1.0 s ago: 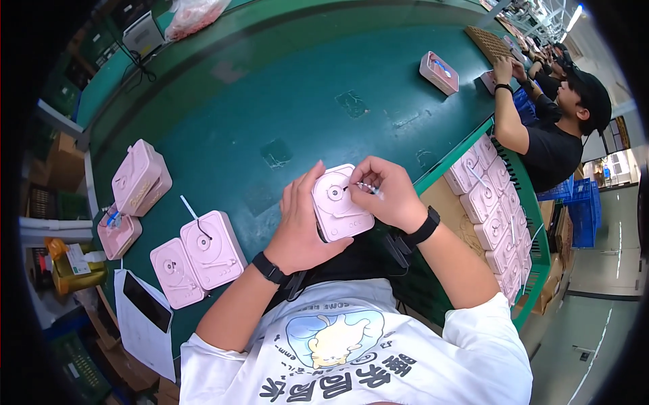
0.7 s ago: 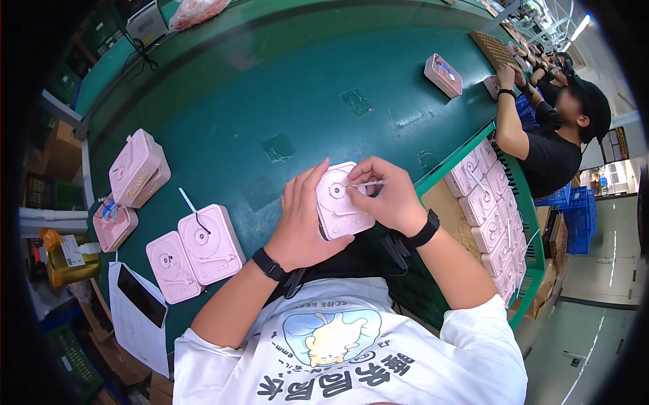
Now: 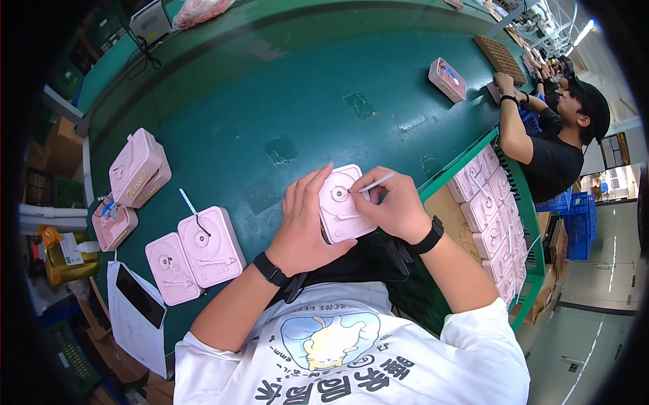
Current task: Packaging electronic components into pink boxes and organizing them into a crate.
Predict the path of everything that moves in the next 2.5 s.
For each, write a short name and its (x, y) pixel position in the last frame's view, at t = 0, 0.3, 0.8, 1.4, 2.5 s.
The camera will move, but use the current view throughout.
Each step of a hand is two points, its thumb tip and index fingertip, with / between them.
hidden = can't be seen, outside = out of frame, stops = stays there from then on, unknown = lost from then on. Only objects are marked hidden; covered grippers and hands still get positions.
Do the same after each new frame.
thin black wire with white sleeve: (373, 184) (366, 186) (365, 186) (342, 185) (324, 190)
left hand: (345, 240)/(329, 167) (345, 238)/(331, 167) (348, 238)/(333, 168) (336, 191)/(333, 181) (320, 196)/(309, 196)
right hand: (354, 199)/(353, 189) (352, 198)/(352, 187) (355, 196)/(354, 176) (353, 191)/(353, 168) (351, 193)/(344, 182)

